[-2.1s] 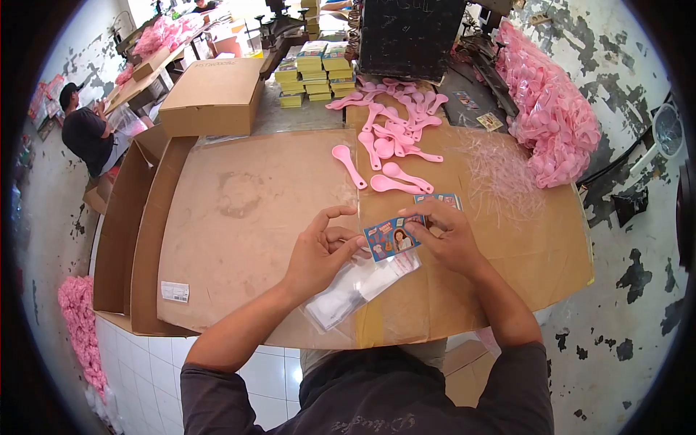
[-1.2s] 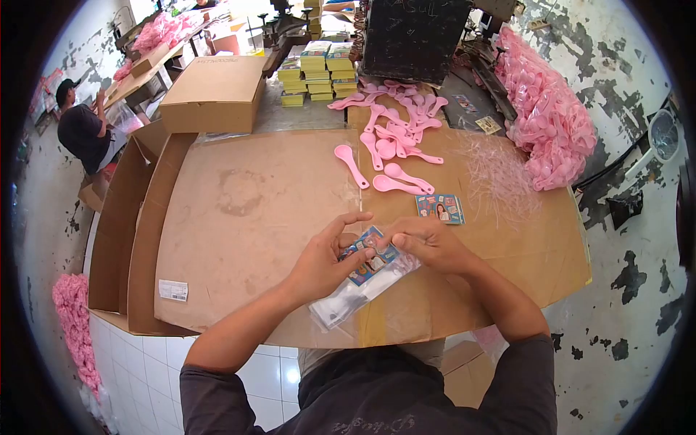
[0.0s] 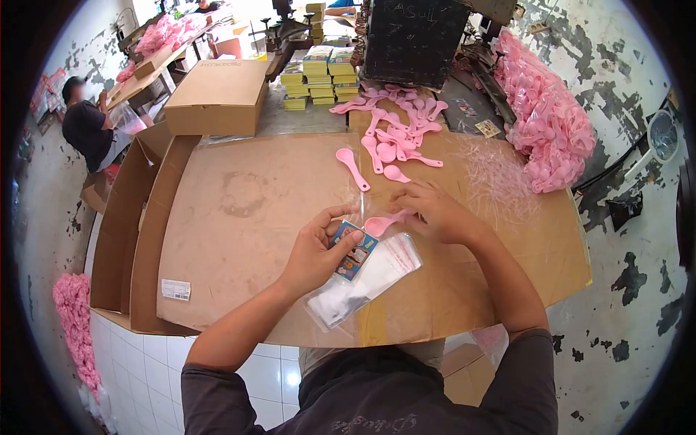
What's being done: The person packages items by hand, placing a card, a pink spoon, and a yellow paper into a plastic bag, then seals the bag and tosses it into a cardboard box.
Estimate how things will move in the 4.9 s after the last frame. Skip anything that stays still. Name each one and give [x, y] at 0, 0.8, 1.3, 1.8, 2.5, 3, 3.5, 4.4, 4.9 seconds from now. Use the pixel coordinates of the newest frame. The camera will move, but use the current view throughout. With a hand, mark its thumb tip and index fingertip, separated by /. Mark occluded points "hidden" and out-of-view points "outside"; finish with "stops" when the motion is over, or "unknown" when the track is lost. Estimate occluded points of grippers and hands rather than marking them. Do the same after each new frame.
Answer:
blue picture card with yellow back: [353, 250] [358, 259] [363, 276] [362, 278] [361, 281] [358, 285] [360, 270] [377, 256] [381, 259]
pink plastic spoon: [388, 221] [397, 221] [367, 271] hidden hidden hidden hidden hidden hidden
clear plastic bag: [357, 243] [360, 254] [366, 269] [362, 263] [360, 270] [358, 277] [358, 262] [377, 255] [381, 261]
left hand: [360, 235]/[356, 210] [365, 247]/[367, 227] [366, 262]/[379, 243] [370, 268]/[377, 230] [359, 240]/[363, 219] [365, 248]/[365, 226] [355, 235]/[354, 210] [356, 237]/[363, 224] [352, 242]/[366, 233]
right hand: [405, 220]/[401, 212] [414, 217]/[407, 211] [403, 228]/[367, 210] [398, 219]/[390, 212] [378, 213]/[376, 206] [374, 212]/[376, 199] [533, 181]/[530, 163] [398, 232]/[391, 227] [411, 235]/[399, 232]

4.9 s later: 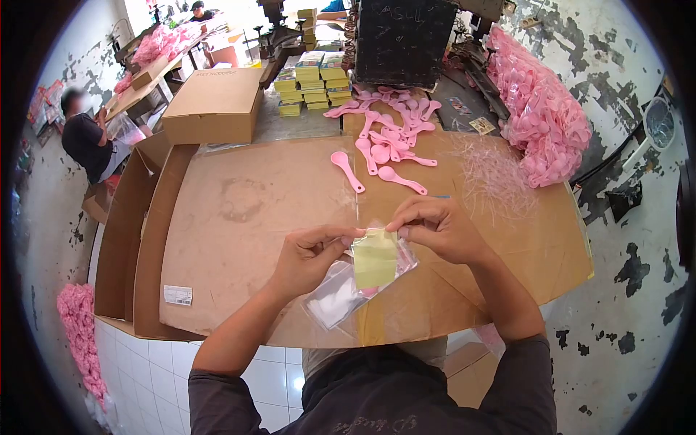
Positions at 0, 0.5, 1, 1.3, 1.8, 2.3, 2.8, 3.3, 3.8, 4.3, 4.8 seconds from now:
blue picture card with yellow back: [375, 258] [377, 254] [368, 243] [372, 240] [308, 191] hidden hidden hidden hidden hidden hidden
blue picture card with yellow back: [433, 208] [433, 208] [433, 208] [433, 208] [433, 208] [433, 208] [433, 208] [431, 207] [429, 195] [390, 277] [383, 199]
clear plastic bag: [375, 260] [377, 257] [368, 245] [372, 243] [309, 194] hidden hidden hidden hidden hidden hidden
clear plastic bag: hidden hidden hidden hidden [357, 267] [357, 267] [357, 267] [357, 273] [357, 268] [354, 262] [346, 247]
left hand: [346, 242]/[360, 233] [355, 246]/[361, 231] [342, 234]/[349, 219] [358, 243]/[351, 206] [286, 200]/[282, 177] [192, 176]/[202, 163] [362, 260]/[354, 239] [358, 254]/[353, 244] [360, 252]/[358, 244] [350, 238]/[348, 232] [351, 236]/[344, 214]
right hand: [403, 234]/[392, 230] [394, 238]/[388, 221] [391, 247]/[383, 224] [386, 242]/[378, 226] [446, 185]/[443, 178] [508, 162]/[502, 150] [493, 170]/[491, 155] [447, 203]/[447, 191] [454, 191]/[456, 185] [408, 265]/[402, 258] [412, 191]/[406, 181]

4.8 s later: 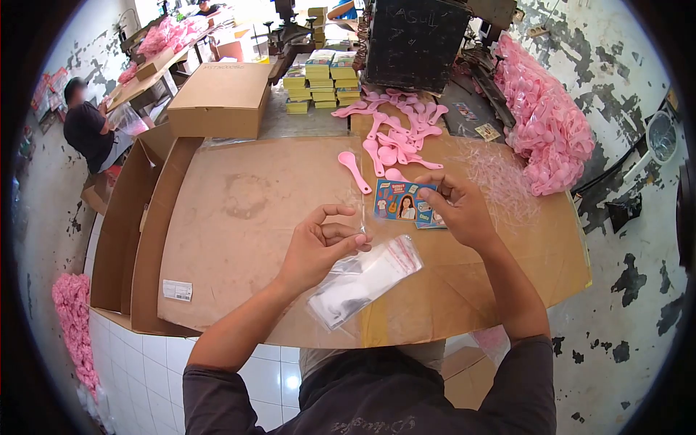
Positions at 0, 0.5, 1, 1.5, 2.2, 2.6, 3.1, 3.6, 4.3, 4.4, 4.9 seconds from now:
blue picture card with yellow back: [403, 201] [394, 225] [381, 233] [348, 250] [340, 242] [353, 253] [356, 263] [352, 294] [350, 274] [346, 274] [352, 285]
pink plastic spoon: [355, 171] [355, 171] [355, 171] [355, 171] [386, 202] [389, 224] [363, 252] [361, 291] hidden hidden hidden
clear plastic bag: [353, 248] [357, 255] [357, 254] [355, 244] [347, 237] [357, 248] [362, 260] [363, 283] [362, 260] [358, 260] [360, 275]
left hand: [359, 237]/[352, 214] [362, 241]/[354, 208] [362, 243]/[353, 208] [353, 234]/[352, 212] [350, 228]/[346, 207] [360, 239]/[361, 222] [364, 245]/[371, 228] [365, 260]/[379, 237] [357, 245]/[368, 220] [357, 241]/[367, 216] [362, 253]/[360, 225]
right hand: [422, 195]/[416, 184] [408, 209]/[401, 198] [395, 219]/[389, 208] [368, 196]/[365, 199] [408, 204]/[398, 195] [414, 219]/[399, 208] [428, 217]/[371, 186] [380, 259]/[374, 254] [383, 216]/[374, 196] [378, 221]/[374, 206] [370, 231]/[371, 216]

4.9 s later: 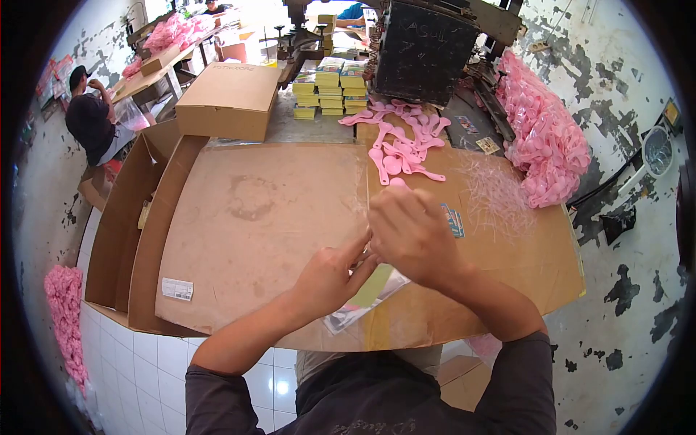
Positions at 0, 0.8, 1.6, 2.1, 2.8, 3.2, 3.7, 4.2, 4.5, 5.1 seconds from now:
blue picture card with yellow back: [370, 285] [373, 268] [382, 260] [383, 262] [382, 265] [378, 256] [231, 154] hidden hidden hidden
blue picture card with yellow back: [447, 221] [447, 221] [447, 221] [447, 221] [447, 221] [447, 221] [447, 221] [441, 221] [433, 223] [421, 220]
clear plastic bag: [370, 278] [373, 263] [382, 260] [383, 264] [381, 268] [378, 258] [237, 154] hidden hidden hidden
clear plastic bag: hidden hidden hidden hidden hidden hidden [373, 282] [373, 282] [366, 274] [363, 266]
left hand: [371, 257]/[370, 230] [366, 234]/[373, 222] [368, 239]/[374, 230] [363, 245]/[372, 235] [365, 245]/[372, 237] [359, 237]/[367, 227] [220, 180]/[234, 164] [375, 261]/[372, 245] [368, 248]/[365, 242] [372, 248]/[369, 234]
right hand: [381, 236]/[383, 222] [447, 228]/[443, 206] [397, 239]/[391, 233] [399, 239]/[392, 236] [398, 241]/[391, 235] [393, 264]/[381, 243] [438, 211]/[436, 193] [447, 216]/[449, 206] [439, 219]/[436, 212] [428, 224]/[427, 209]

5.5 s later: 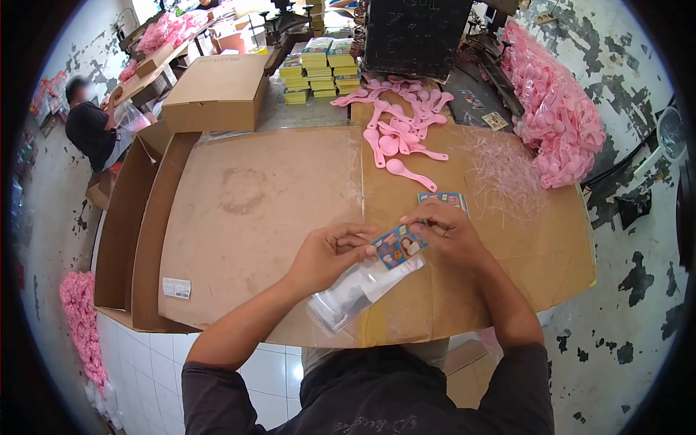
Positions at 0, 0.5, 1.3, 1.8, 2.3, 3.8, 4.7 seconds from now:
blue picture card with yellow back: [399, 246] [364, 271] [356, 258] [355, 279] [357, 281] [351, 277] [357, 269]
pink plastic spoon: [410, 174] [410, 174] [402, 217] [380, 245] [351, 279] [357, 256] [367, 246]
clear plastic bag: [357, 272] [363, 271] [357, 255] [358, 273] [354, 279] [345, 273] [355, 263]
left hand: [372, 250]/[374, 233] [368, 248]/[372, 232] [360, 238]/[365, 225] [369, 250]/[375, 241] [365, 247]/[375, 244] [356, 241]/[365, 225] [356, 240]/[358, 211]
right hand: [412, 232]/[405, 216] [387, 264]/[383, 247] [427, 195]/[422, 198] [395, 216]/[376, 205] [385, 239]/[352, 206] [365, 233]/[365, 221] [463, 184]/[463, 188]

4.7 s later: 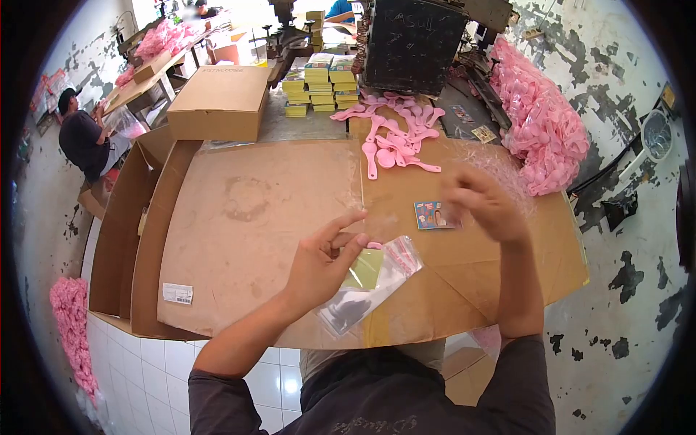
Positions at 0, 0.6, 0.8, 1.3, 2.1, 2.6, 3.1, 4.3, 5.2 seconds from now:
blue picture card with yellow back: [363, 269] [370, 259] [372, 255] [377, 259] [379, 260] [378, 259] [318, 191] hidden hidden
blue picture card with yellow back: [434, 214] [434, 214] [434, 214] [434, 214] [434, 214] [434, 214] [434, 214] [413, 249] [425, 244]
pink plastic spoon: [373, 247] [380, 234] [380, 229] hidden hidden hidden [341, 220] hidden hidden
clear plastic bag: [364, 261] [372, 254] [372, 253] [377, 259] [379, 261] [378, 260] [320, 197] hidden hidden
clear plastic bag: hidden hidden hidden hidden hidden hidden [368, 278] [359, 277] [363, 262]
left hand: [364, 241]/[363, 216] [363, 229]/[372, 222] [360, 226]/[371, 224] [364, 235]/[373, 228] [358, 240]/[366, 233] [359, 238]/[363, 231] [299, 205]/[305, 204] [368, 254]/[363, 244] [357, 234]/[357, 231]
right hand: [459, 189]/[458, 193] [477, 195]/[473, 178] [397, 243]/[387, 228] [393, 234]/[385, 230] [403, 238]/[396, 233] [397, 240]/[389, 228] [422, 212]/[414, 204] [424, 239]/[418, 230] [433, 235]/[430, 231]

